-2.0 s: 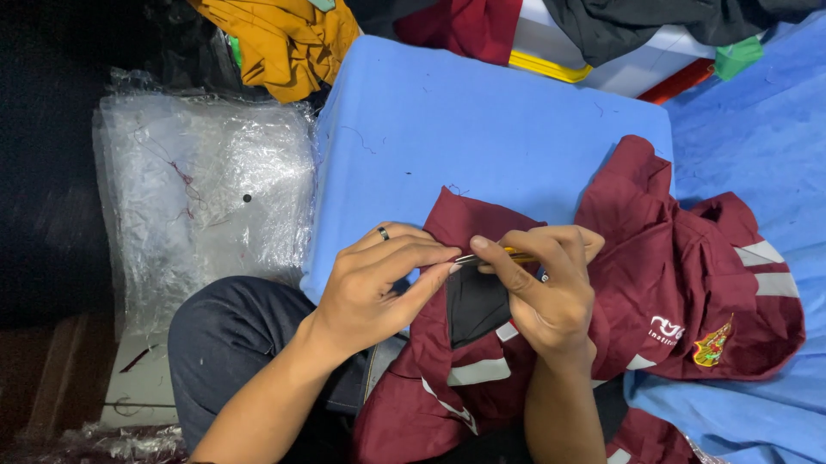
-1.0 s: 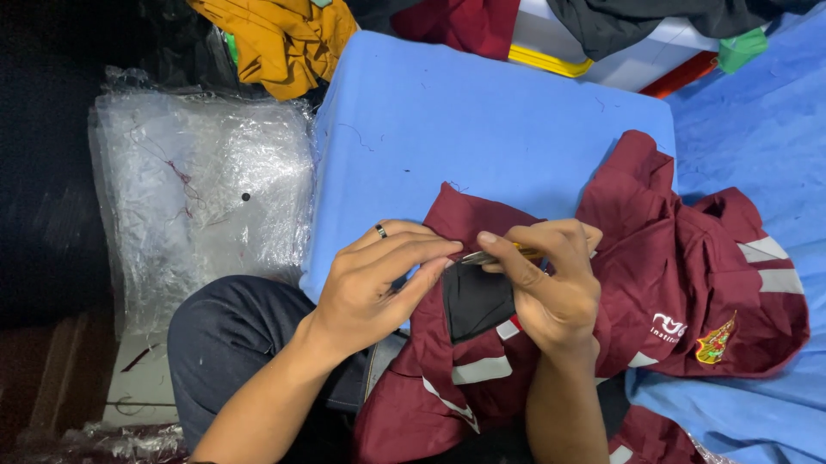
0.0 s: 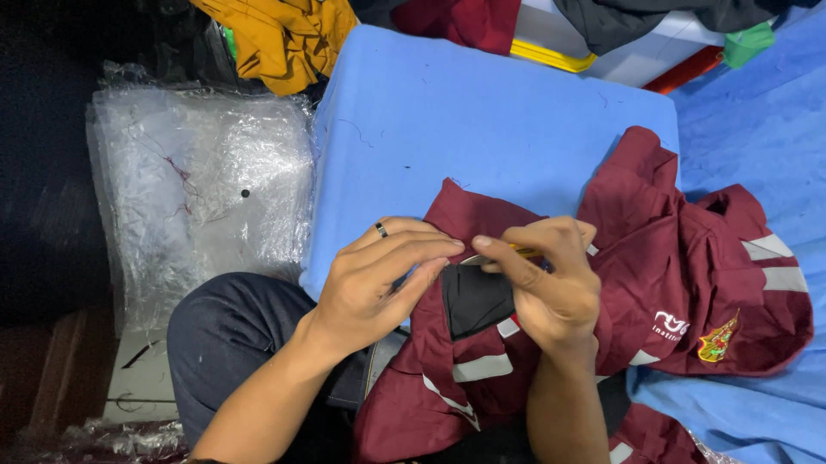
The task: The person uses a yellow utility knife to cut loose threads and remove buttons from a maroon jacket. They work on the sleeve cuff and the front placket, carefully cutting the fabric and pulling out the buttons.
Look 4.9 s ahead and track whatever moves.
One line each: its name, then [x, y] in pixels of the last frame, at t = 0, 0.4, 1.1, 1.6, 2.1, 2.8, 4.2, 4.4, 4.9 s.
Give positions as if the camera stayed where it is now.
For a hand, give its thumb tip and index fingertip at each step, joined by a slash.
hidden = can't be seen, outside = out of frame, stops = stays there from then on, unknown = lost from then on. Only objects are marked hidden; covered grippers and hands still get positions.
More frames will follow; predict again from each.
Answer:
left hand: [443, 252]/[461, 249] [440, 250]/[458, 246] [439, 247]/[453, 246] [438, 245]/[449, 247] stops
right hand: [504, 240]/[478, 239] [490, 242]/[472, 239] [491, 238]/[464, 239] [496, 234]/[469, 234] [495, 233]/[467, 231] [491, 231]/[463, 231] [487, 236]/[471, 233] [484, 236]/[465, 233] [490, 234]/[473, 230]

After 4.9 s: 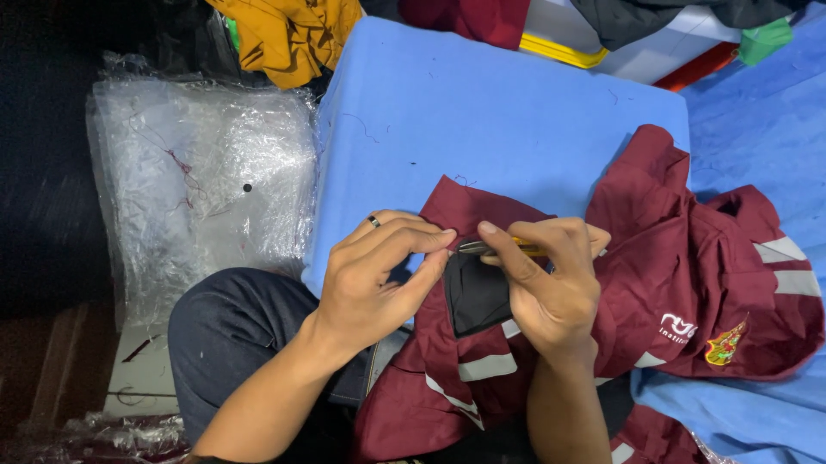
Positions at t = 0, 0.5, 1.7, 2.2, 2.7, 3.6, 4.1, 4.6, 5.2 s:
yellow thread snips: [519, 245] [511, 246] [514, 248] [512, 244] [517, 252] [518, 274] [529, 282] [515, 291] [554, 305]
left hand: [445, 242]/[450, 245] [447, 244]/[452, 244] [448, 242]/[455, 242] [438, 238]/[454, 234] [440, 239]/[456, 235] [478, 288]/[433, 254] [418, 225]/[416, 282] [405, 248]/[404, 247] [370, 230]/[367, 170]
right hand: [497, 232]/[480, 229] [497, 229]/[472, 228] [506, 232]/[478, 233] [493, 236]/[474, 228] [503, 234]/[479, 237] [476, 248]/[472, 247] [483, 249]/[480, 244] [461, 262]/[477, 248] [519, 298]/[513, 262]

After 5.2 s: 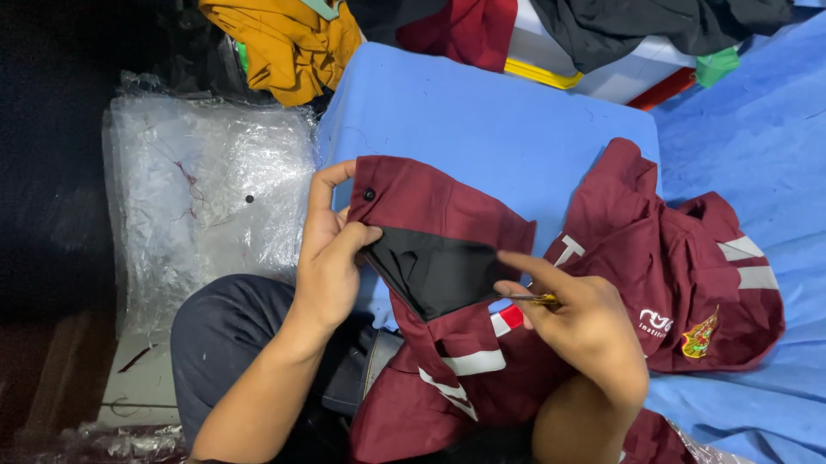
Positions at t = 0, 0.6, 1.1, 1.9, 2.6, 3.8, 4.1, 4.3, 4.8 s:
maroon work jacket: [596, 273] [620, 294] [627, 294] [610, 300] [603, 303] [525, 294] [495, 294] stops
yellow thread snips: [542, 299] [550, 270] [570, 264] [568, 259] [544, 270] [602, 335] [557, 296] [539, 271] [607, 266]
left hand: [372, 229]/[369, 174] [358, 228]/[404, 249] [461, 303]/[492, 294] [403, 224]/[420, 241] [403, 224]/[412, 236] [336, 244]/[375, 234] [221, 213]/[220, 122] [359, 242]/[401, 206] [420, 240]/[401, 166]
right hand: [509, 294]/[504, 260] [516, 242]/[526, 209] [525, 239]/[531, 225] [529, 225]/[526, 236] [499, 249]/[506, 237] [559, 282]/[552, 278] [518, 295]/[535, 290] [509, 269]/[537, 270] [568, 257]/[600, 270]

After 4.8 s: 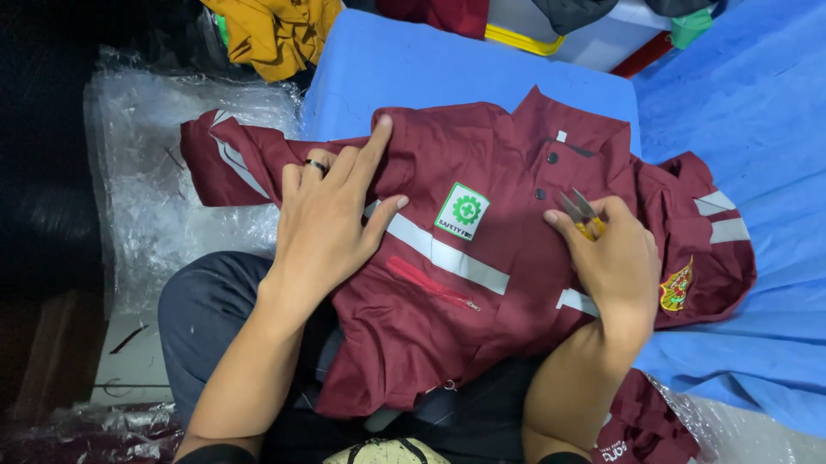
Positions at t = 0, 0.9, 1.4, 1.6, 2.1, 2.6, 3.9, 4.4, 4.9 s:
maroon work jacket: [475, 253] [476, 244] [456, 184] [455, 185] [454, 189] [453, 195] [461, 163] [462, 161] [454, 158]
yellow thread snips: [587, 220] [617, 208] [541, 42] [614, 156] [617, 256] [593, 242] [655, 196] [638, 216] [588, 245]
left hand: [404, 196]/[383, 120] [369, 164]/[330, 198] [350, 88]/[317, 28] [355, 142]/[354, 100] [310, 180]/[269, 219] [313, 183]/[276, 224] [319, 97]/[364, 76] [427, 168]/[405, 132] [504, 277]/[508, 281]
right hand: [550, 213]/[582, 226] [592, 175]/[603, 197] [513, 38]/[546, 59] [577, 138]/[579, 178] [581, 246]/[586, 288] [568, 236]/[569, 277] [633, 170]/[624, 179] [594, 209]/[627, 240] [555, 247]/[569, 256]

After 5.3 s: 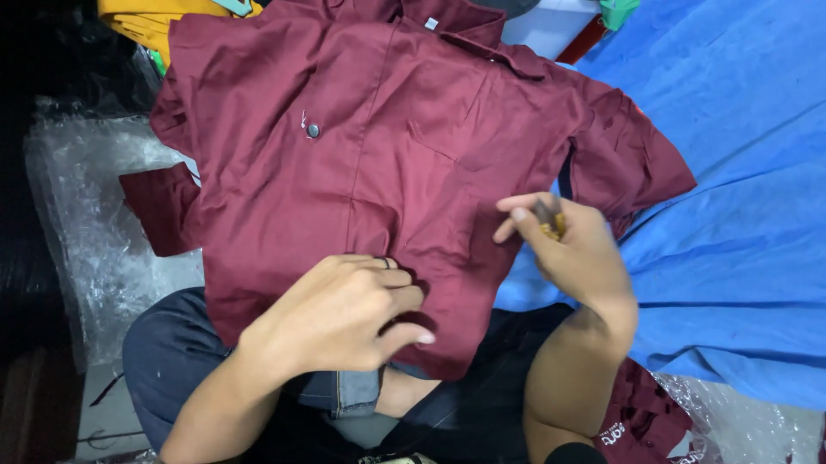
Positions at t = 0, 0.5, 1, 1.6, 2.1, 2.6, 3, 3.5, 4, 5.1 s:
yellow thread snips: [551, 222] [497, 207] [470, 202] [530, 200] [493, 202] [520, 238] [508, 241] [479, 253] [510, 228] [513, 224]
left hand: [430, 331]/[404, 317] [431, 247]/[435, 204] [432, 249]/[433, 207] [433, 247]/[435, 205] [433, 248]/[433, 206] [445, 262]/[439, 190] [432, 244]/[436, 222] [431, 234]/[437, 217] [432, 235]/[433, 216] [425, 224]/[430, 225]
right hand: [518, 212]/[501, 206] [473, 208]/[461, 188] [456, 210]/[456, 192] [498, 201]/[508, 211] [465, 210]/[478, 234] [464, 250]/[466, 236] [461, 246]/[450, 234] [442, 224]/[437, 229] [471, 204]/[471, 199] [499, 245]/[489, 204]

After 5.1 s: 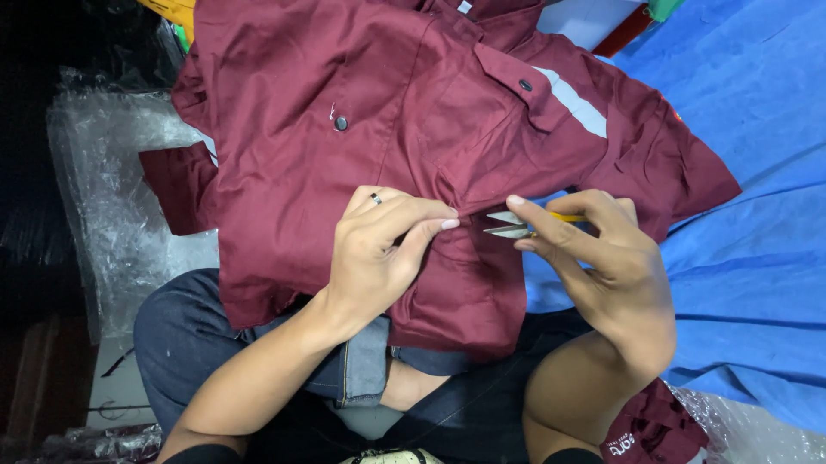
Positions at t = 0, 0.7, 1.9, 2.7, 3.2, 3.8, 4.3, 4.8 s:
yellow thread snips: [539, 223] [523, 212] [534, 210] [520, 212] [515, 211] [533, 208] [529, 234] [522, 249]
left hand: [447, 218]/[452, 219] [433, 209]/[441, 223] [430, 209]/[432, 217] [448, 223]/[446, 226] [450, 225]/[448, 228] [386, 176]/[388, 219] [465, 231]/[470, 206] [451, 224]/[456, 213]
right hand: [523, 244]/[517, 200] [521, 211]/[486, 205] [530, 212]/[501, 199] [517, 215]/[486, 200] [513, 212]/[480, 204] [538, 222]/[522, 186] [475, 229]/[479, 223] [483, 225]/[481, 214]

